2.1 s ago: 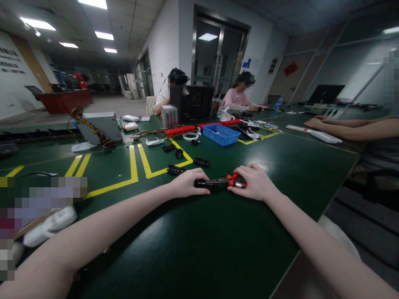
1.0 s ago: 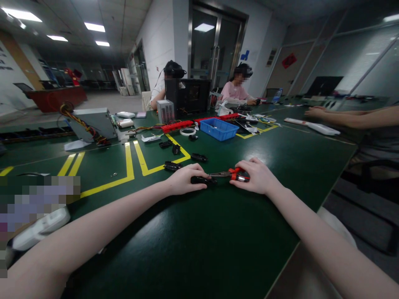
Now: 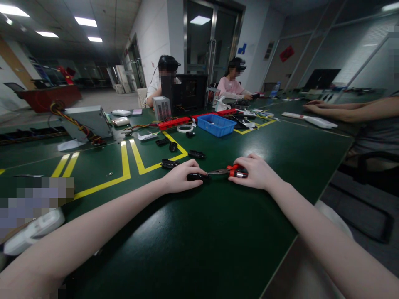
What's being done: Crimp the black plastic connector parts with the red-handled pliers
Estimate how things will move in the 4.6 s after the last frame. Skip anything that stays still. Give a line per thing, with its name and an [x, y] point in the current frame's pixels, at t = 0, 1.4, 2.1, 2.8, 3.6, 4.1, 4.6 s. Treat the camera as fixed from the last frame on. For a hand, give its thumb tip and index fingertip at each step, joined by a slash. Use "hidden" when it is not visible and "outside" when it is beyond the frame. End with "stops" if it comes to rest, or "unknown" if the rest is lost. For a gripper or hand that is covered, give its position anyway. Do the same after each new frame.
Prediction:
right hand: [228, 178]/[236, 170] [226, 179]/[231, 168] [227, 179]/[230, 167] [229, 176]/[230, 159] [229, 174]/[231, 162] [231, 174]/[229, 166] [234, 172]/[228, 164]

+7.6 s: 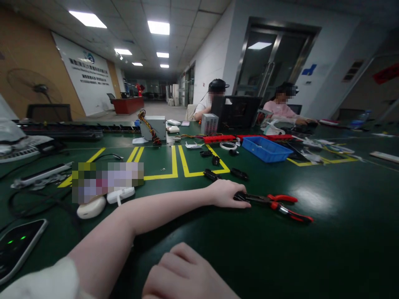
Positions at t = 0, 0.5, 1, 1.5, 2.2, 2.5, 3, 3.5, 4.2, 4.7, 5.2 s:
red-handled long-nose pliers: [274, 203] [274, 203] [275, 203] [277, 207] [278, 205] [277, 205] [278, 207] [280, 208] [283, 207] [282, 209] [284, 212]
left hand: [251, 207]/[244, 196] [251, 208]/[246, 197] [251, 207]/[255, 194] [251, 211]/[257, 197] stops

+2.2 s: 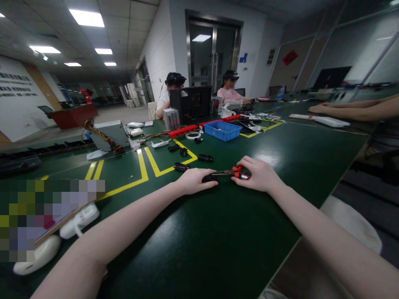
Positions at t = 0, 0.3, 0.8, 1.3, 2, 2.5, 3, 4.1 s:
red-handled long-nose pliers: [236, 172] [235, 173] [236, 174] [237, 174] [239, 172] [239, 174] [240, 176] [245, 176]
left hand: [217, 183]/[218, 173] [218, 183]/[218, 174] [218, 183]/[219, 174] [218, 185]/[220, 173] [219, 181]/[220, 175] [218, 180]/[219, 176] [218, 184]/[219, 174] [220, 188]/[217, 183]
right hand: [233, 177]/[238, 169] [233, 178]/[237, 170] [233, 178]/[239, 172] [234, 178]/[239, 173] [236, 177]/[241, 169] [236, 179]/[242, 173] [237, 180]/[243, 175] [241, 184]/[248, 175]

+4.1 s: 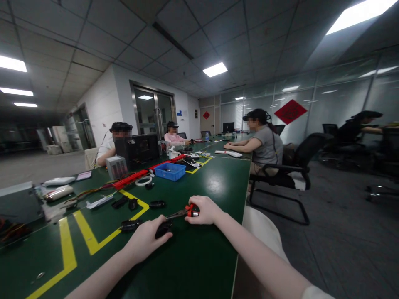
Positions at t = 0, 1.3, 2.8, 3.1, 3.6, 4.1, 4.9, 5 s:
left hand: [170, 232]/[167, 226] [167, 227]/[171, 214] [166, 230]/[169, 222] [167, 232]/[169, 222] [166, 230]/[165, 214] [167, 230]/[167, 219] [167, 233]/[170, 223] [167, 233]/[170, 224]
right hand: [187, 219]/[191, 208] [185, 216]/[188, 209] [184, 216]/[188, 206] [182, 215]/[184, 207] [174, 226]/[166, 225] [175, 217]/[171, 219] [173, 220]/[171, 221] [173, 221]/[170, 222]

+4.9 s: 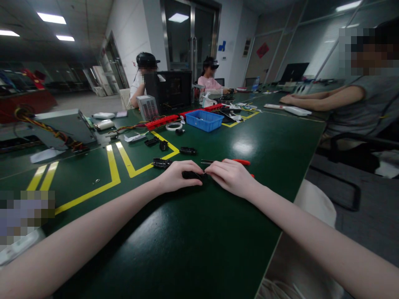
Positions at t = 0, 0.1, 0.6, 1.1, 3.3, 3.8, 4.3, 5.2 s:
red-handled long-nose pliers: [228, 164] [228, 164] [228, 164] [228, 164] [228, 164] [228, 164] [228, 164] [217, 151]

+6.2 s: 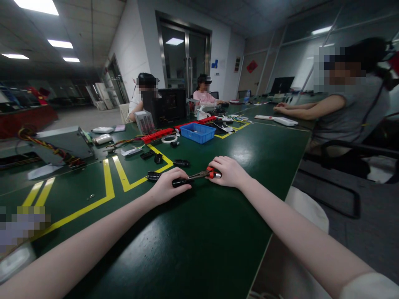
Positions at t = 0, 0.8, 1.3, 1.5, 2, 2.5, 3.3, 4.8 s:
left hand: [190, 186]/[189, 181] [191, 188]/[192, 181] [192, 191]/[192, 182] [191, 189]/[192, 182] [191, 188]/[190, 180] [191, 189]/[190, 180] [191, 189]/[194, 174] [191, 190]/[194, 173]

